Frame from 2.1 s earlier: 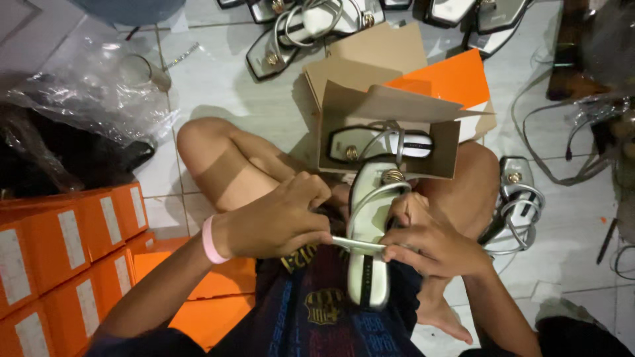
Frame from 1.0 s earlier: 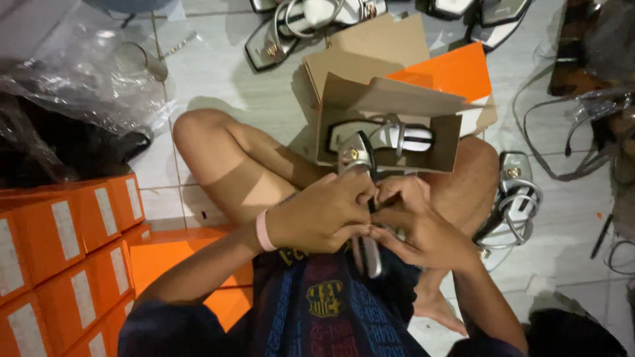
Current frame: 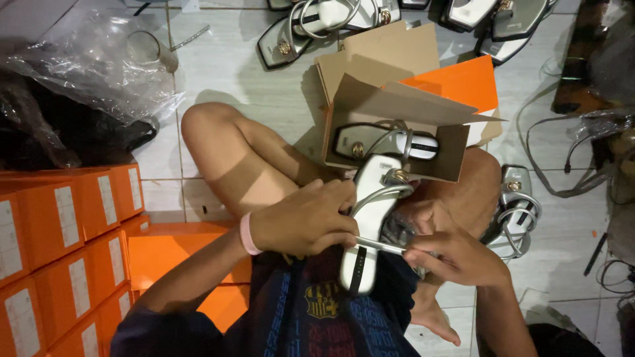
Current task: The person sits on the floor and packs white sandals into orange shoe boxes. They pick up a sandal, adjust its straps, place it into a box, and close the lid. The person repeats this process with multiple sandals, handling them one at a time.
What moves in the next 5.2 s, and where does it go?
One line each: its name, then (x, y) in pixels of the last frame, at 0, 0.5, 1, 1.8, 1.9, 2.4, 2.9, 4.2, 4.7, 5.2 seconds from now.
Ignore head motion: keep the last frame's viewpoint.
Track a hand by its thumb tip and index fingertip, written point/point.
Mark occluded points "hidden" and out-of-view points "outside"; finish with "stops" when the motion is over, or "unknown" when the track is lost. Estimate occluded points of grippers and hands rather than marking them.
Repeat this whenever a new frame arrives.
white strappy sandal with black sole: (370, 223) (359, 216) (361, 214) (354, 218) (352, 211) (373, 225) (372, 216) (371, 217) (360, 223) (390, 185)
left hand: (354, 247)/(349, 240) (364, 255)/(357, 246) (360, 248)/(360, 235) (341, 247)/(334, 236) (343, 242)/(337, 230) (345, 249)/(336, 233) (349, 233)/(350, 185) (359, 234)/(360, 226) (352, 243)/(349, 237) (377, 225)/(378, 210)
right hand: (403, 264)/(407, 258) (390, 263)/(394, 253) (379, 255)/(380, 242) (384, 258)/(387, 253) (382, 253)/(385, 251) (384, 254)/(382, 253) (383, 236)/(377, 231) (381, 239)/(377, 222) (380, 251)/(379, 236) (388, 229)/(387, 212)

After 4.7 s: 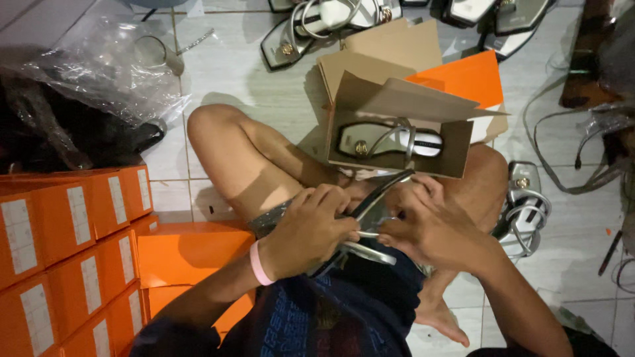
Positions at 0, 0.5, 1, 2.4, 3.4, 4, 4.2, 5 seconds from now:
white strappy sandal with black sole: (363, 220) (393, 181) (375, 190) (397, 196) (386, 198) (380, 208) (385, 195) (390, 191)
left hand: (355, 239)/(352, 234) (380, 221)/(381, 206) (355, 221)/(357, 204) (393, 215)/(387, 198) (370, 226)/(361, 214) (360, 232)/(358, 223) (368, 226)/(364, 218) (375, 225)/(375, 213)
right hand: (384, 248)/(383, 233) (392, 225)/(390, 209) (398, 232)/(397, 217) (396, 216)/(395, 196) (411, 237)/(409, 225) (416, 245)/(410, 231) (406, 238)/(399, 215) (389, 236)/(385, 216)

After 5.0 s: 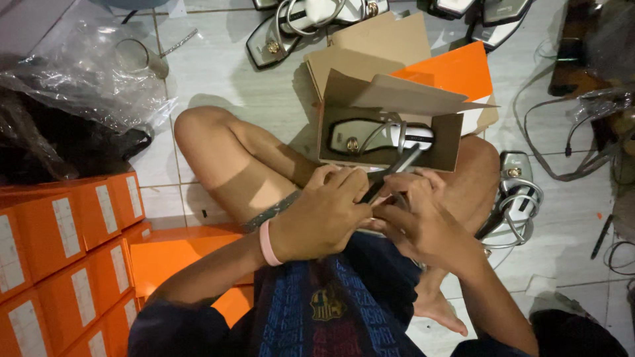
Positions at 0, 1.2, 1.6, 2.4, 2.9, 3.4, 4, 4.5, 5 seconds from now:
white strappy sandal with black sole: (381, 188) (384, 177) (365, 211) (389, 217) (384, 215) (372, 221) (372, 206) (378, 190) (388, 177)
left hand: (368, 223)/(367, 212) (376, 232)/(374, 211) (350, 223)/(347, 208) (354, 238)/(366, 207) (346, 214)/(360, 204) (340, 208)/(371, 223) (342, 185)/(379, 192) (356, 192)/(370, 196) (361, 206)/(372, 180)
right hand: (383, 233)/(377, 213) (396, 226)/(386, 211) (397, 234)/(395, 217) (430, 204)/(433, 186) (435, 213)/(442, 195) (433, 194)/(425, 190) (411, 195)/(415, 189) (462, 187)/(459, 162) (440, 163)/(448, 147)

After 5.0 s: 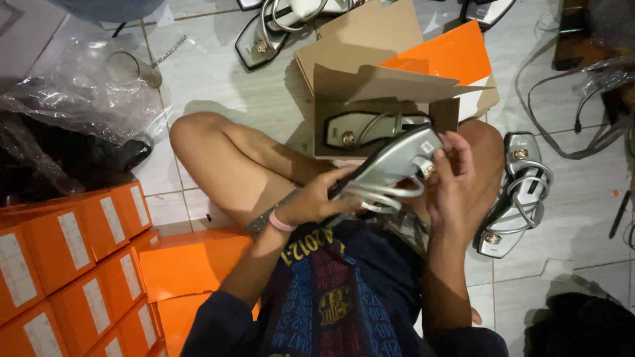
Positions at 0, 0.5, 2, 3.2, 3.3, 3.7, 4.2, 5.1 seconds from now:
white strappy sandal with black sole: (385, 169) (387, 151) (404, 178) (346, 102) (312, 108) (269, 194) (266, 214) (266, 214)
white strappy sandal with black sole: (373, 129) (373, 129) (373, 129) (373, 129) (373, 129) (376, 126) (389, 132) (408, 158)
left hand: (359, 200)/(369, 173) (359, 177)/(350, 136) (356, 203)/(356, 175) (311, 151)/(295, 133) (290, 168)/(278, 150) (255, 241)/(236, 226) (324, 178)/(313, 153) (383, 169)/(388, 140)
right hand: (439, 150)/(445, 133) (456, 150)/(462, 140) (459, 169)/(474, 158) (430, 131)/(429, 121) (408, 136)/(404, 116) (401, 136)/(384, 114) (425, 132)/(415, 124) (407, 164)/(410, 161)

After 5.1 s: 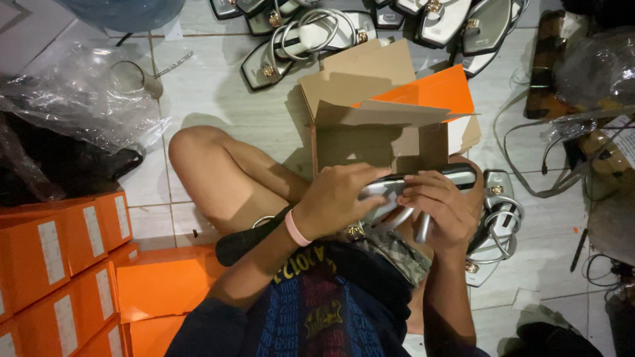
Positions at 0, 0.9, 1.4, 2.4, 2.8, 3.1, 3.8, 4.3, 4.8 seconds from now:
white strappy sandal with black sole: (268, 238) (268, 238) (268, 238) (268, 238) (280, 231) (292, 236) (392, 149) (389, 153) (405, 152)
white strappy sandal with black sole: (407, 191) (393, 196) (384, 192) (385, 176) (375, 158) (366, 164) (376, 172) stops
open cardboard shoe box: (381, 145) (381, 145) (381, 145) (381, 145) (381, 145) (381, 145) (380, 154) (379, 159) (385, 150)
left hand: (382, 200)/(388, 173) (380, 200)/(382, 174) (365, 173)/(370, 153) (311, 169)/(307, 152) (254, 270)/(252, 222) (262, 268)/(264, 218) (344, 167)/(354, 129) (343, 172)/(348, 152) (361, 177)/(375, 163)
right hand: (405, 197)/(409, 195) (382, 193)/(388, 190) (396, 183)/(397, 182) (405, 168)/(407, 167) (393, 156)/(386, 146) (393, 171)/(390, 147) (419, 144)/(438, 126) (424, 148)/(432, 138) (446, 158)/(451, 145)

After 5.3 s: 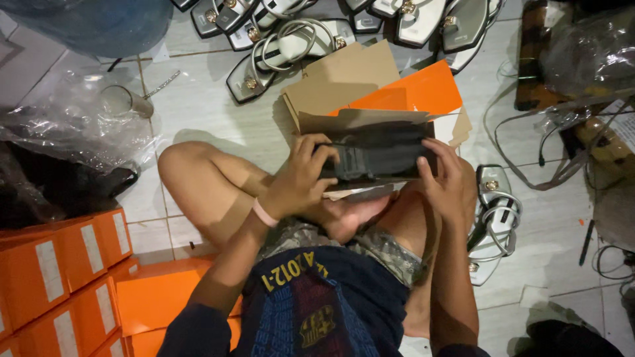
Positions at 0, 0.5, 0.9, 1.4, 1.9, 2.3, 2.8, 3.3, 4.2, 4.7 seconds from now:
white strappy sandal with black sole: (377, 154) (376, 147) (373, 147) (364, 149) (366, 149) (367, 149) (370, 148) (377, 147) (375, 148) (372, 148)
left hand: (333, 182)/(335, 158) (339, 174)/(335, 151) (332, 172)/(329, 150) (322, 172)/(312, 153) (329, 176)/(318, 155) (331, 179)/(321, 158) (333, 183)/(333, 161) (332, 181)/(334, 157) (330, 180)/(330, 155) (329, 180)/(330, 151)
right hand: (421, 160)/(427, 144) (423, 154)/(429, 140) (416, 157)/(422, 142) (398, 166)/(402, 159) (385, 172)/(389, 161) (380, 166)/(382, 150) (381, 162)/(384, 147) (386, 161)/(384, 143) (377, 175)/(380, 157) (372, 175)/(374, 156)

